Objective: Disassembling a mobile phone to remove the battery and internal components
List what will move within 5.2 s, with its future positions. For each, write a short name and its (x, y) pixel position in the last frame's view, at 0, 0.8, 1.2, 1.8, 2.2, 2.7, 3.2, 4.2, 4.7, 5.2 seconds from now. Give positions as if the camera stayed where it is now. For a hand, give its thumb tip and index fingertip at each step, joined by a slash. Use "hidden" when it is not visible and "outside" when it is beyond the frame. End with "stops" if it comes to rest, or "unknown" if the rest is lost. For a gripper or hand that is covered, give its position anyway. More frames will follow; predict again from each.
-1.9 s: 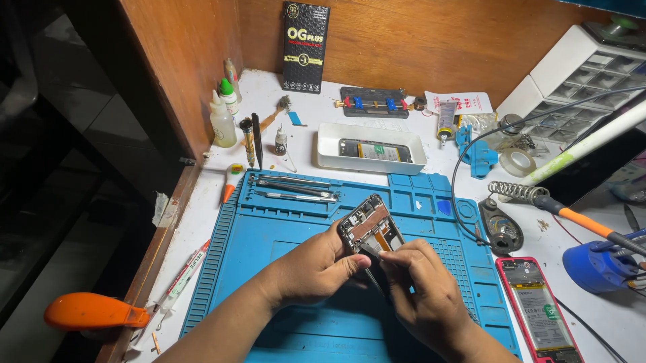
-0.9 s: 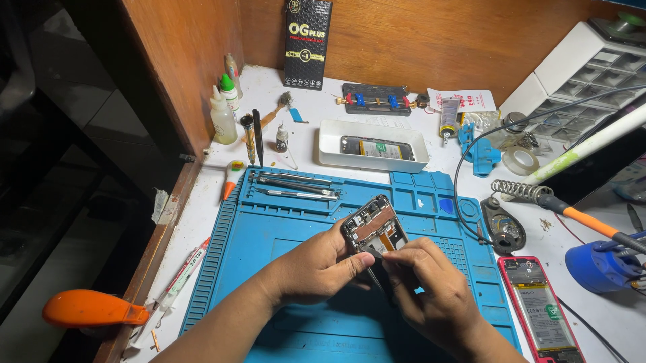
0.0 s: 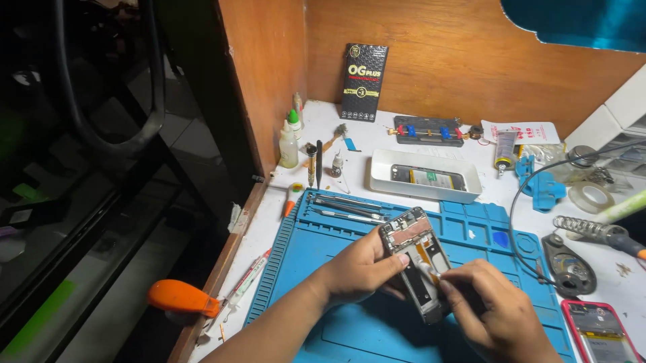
opened phone frame with copper shield and orange ribbon: (421, 262) (421, 303) (430, 301) (444, 305) (449, 310) (448, 302) (466, 312) (445, 309) stops
thin metal pry knife: (436, 275) (480, 259) (479, 277) (481, 300) hidden hidden hidden hidden hidden hidden
left hand: (408, 263)/(412, 240) (419, 285)/(429, 282) (417, 293)/(437, 281) (417, 310)/(441, 295) (415, 311)/(440, 301) (424, 309)/(450, 296) (432, 317)/(464, 306) (422, 299)/(411, 315) (422, 302)/(413, 313) (432, 303)/(410, 311)
right hand: (445, 289)/(443, 280) (490, 270)/(482, 259) (490, 286)/(481, 277) (495, 306)/(487, 293) (490, 312)/(487, 299) (493, 305)/(487, 292) (503, 311)/(500, 300) (473, 316)/(475, 310) (487, 320)/(473, 311) (478, 312)/(472, 301)

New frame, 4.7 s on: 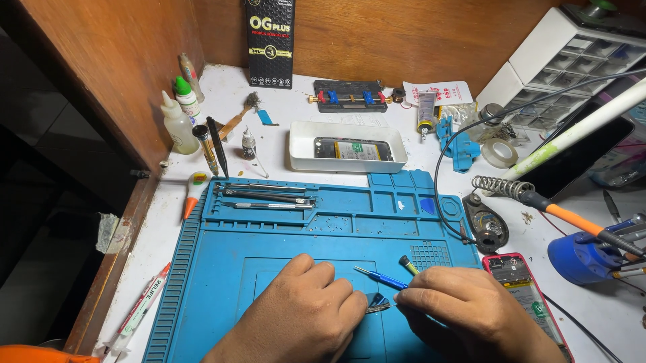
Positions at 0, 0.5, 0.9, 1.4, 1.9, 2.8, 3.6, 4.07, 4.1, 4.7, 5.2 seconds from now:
opened phone frame with copper shield and orange ribbon: (373, 304) (373, 303) (377, 308) (380, 302) (385, 301) (359, 302) (356, 301) (357, 300) (357, 300) (369, 296) (360, 300)
thin metal pry knife: hidden hidden hidden hidden hidden (433, 244) (402, 266) (402, 266) (402, 266) (395, 267) (392, 263)
left hand: (348, 302)/(340, 317) (359, 302)/(337, 315) (359, 302)/(343, 316) (363, 291)/(368, 294) (365, 294)/(375, 296) (352, 279)/(368, 261) (349, 272)/(361, 266) (351, 280)/(363, 261) (352, 280)/(364, 260) (368, 311)/(377, 260) (357, 302)/(361, 262)
right hand: (415, 313)/(402, 302) (406, 303)/(400, 292) (413, 318)/(400, 305) (429, 317)/(426, 304) (428, 314)/(427, 304) (442, 242)/(411, 235) (405, 277)/(407, 279) (404, 276)/(405, 278) (404, 275)/(405, 278) (396, 280)/(395, 277) (392, 276)/(390, 275)

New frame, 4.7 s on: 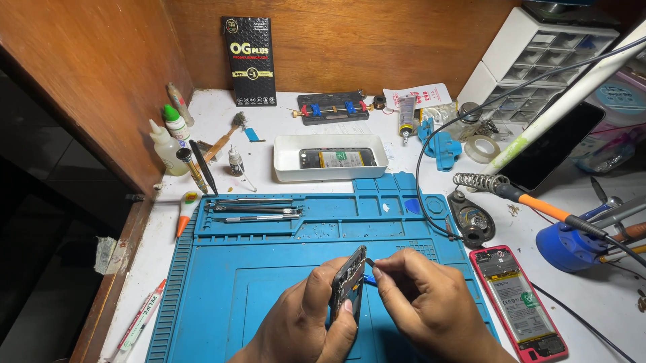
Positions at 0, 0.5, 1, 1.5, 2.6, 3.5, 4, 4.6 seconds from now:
opened phone frame with copper shield and orange ribbon: (347, 292) (342, 297) (330, 283) (339, 286) (342, 292) (354, 294) (338, 292) (336, 262)
thin metal pry knife: (370, 263) (369, 260) (402, 254) hidden (450, 269) (450, 269) (450, 269) hidden
left hand: (347, 307)/(353, 258) (339, 299)/(343, 262) (320, 256)/(335, 231) (330, 265)/(341, 250) (326, 263)/(321, 271) (326, 260)/(324, 230) (340, 277)/(329, 244) (325, 256)/(272, 205)
right hand: (377, 277)/(376, 274) (374, 273)/(373, 272) (391, 259)/(391, 255) (385, 272)/(372, 246) (360, 297)/(344, 268) (370, 283)/(354, 242) (358, 292)/(347, 263) (373, 274)/(354, 237)

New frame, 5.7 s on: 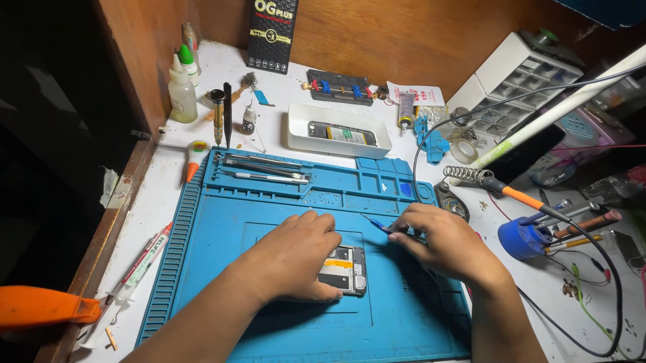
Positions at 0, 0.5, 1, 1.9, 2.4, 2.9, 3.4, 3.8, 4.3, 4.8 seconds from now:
opened phone frame with copper shield and orange ribbon: (330, 269) (333, 272) (336, 273) (335, 275) (335, 273) (335, 274) (336, 275) (338, 276) (345, 276) (346, 274)
thin metal pry knife: (402, 230) (417, 205) (395, 230) stops
green precision screwdriver: hidden (405, 258) (403, 256) (409, 243) (404, 252) (404, 252) (382, 267) (369, 273) (364, 271) (356, 271)
right hand: (392, 238)/(394, 235) (417, 216)/(407, 203) (405, 269)/(415, 262) (400, 251)/(403, 241) (388, 264)/(395, 255) (390, 265)/(395, 254) (383, 268)/(386, 264) (391, 265)/(422, 272) (375, 271)/(403, 273) (366, 273)/(399, 266)

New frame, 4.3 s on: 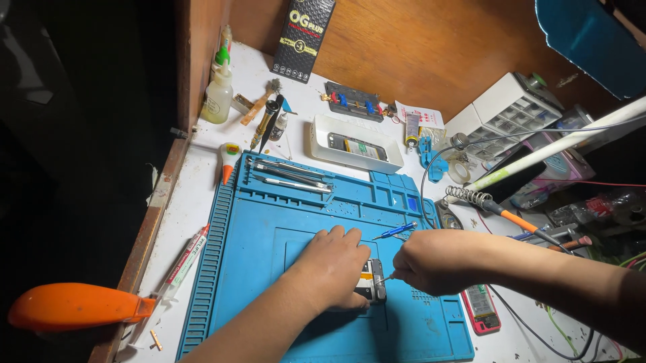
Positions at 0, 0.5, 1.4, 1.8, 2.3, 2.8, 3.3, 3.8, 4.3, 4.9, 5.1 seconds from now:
opened phone frame with copper shield and orange ribbon: (364, 280) (365, 279) (370, 282) (372, 281) (372, 281) (370, 282) (377, 274) (388, 271) (372, 277) stops
green precision screwdriver: (391, 277) (387, 277) (385, 279) (388, 276) (384, 275) (418, 265) (432, 269) (455, 283) stops
left hand: (370, 307)/(363, 258) (370, 305)/(361, 261) (371, 306)/(364, 260) (371, 306)/(364, 259) (370, 300)/(366, 261) (371, 308)/(363, 260) (378, 308)/(378, 283) (386, 300)/(385, 285) (375, 289)/(370, 277) (376, 291)/(374, 278) (378, 289)/(376, 277)
right hand: (395, 277)/(420, 280) (392, 279)/(420, 274) (391, 283)/(417, 277) (397, 278)/(411, 276) (391, 276)/(419, 278) (421, 275)/(428, 273) (435, 296)/(440, 272) outside (579, 257)/(575, 257) (588, 256)/(583, 256) (573, 258)/(569, 260)

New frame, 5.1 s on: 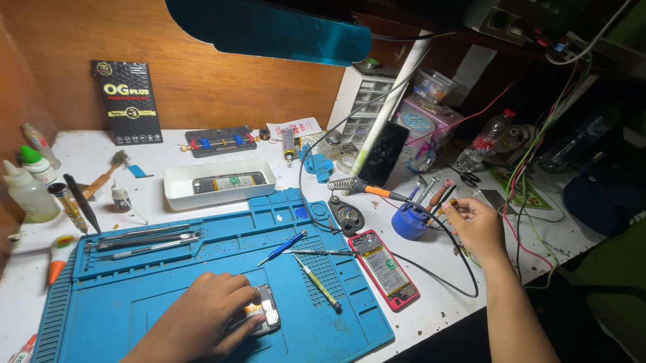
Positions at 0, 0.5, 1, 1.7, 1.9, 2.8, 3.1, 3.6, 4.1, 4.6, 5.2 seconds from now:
opened phone frame with copper shield and orange ribbon: (254, 312) (255, 311) (254, 311) (258, 310) (244, 316) (244, 321) (244, 318) (247, 314) (244, 316) (242, 316) (250, 313)
gold precision screwdriver: (444, 210) (483, 197) (489, 195) (473, 203) (468, 238) (279, 286) (277, 297) hidden hidden hidden (296, 252)
left hand: (259, 320)/(258, 308) (261, 322)/(258, 309) (262, 323)/(258, 309) (259, 315)/(255, 306) (245, 294)/(244, 293) (252, 309)/(245, 301) (251, 308)/(245, 300) (249, 308)/(245, 298) (247, 305)/(244, 296) (243, 303)/(239, 295) (249, 303)/(245, 292)
right hand: (445, 205)/(447, 208) (499, 188)/(498, 192) (510, 178)/(510, 181) (483, 199)/(485, 200) (496, 237)/(501, 223) (281, 284)/(280, 273) (279, 298)/(282, 294) (268, 294)/(291, 280) (278, 289)/(290, 291) (282, 285)/(282, 291) (297, 259)/(294, 254)

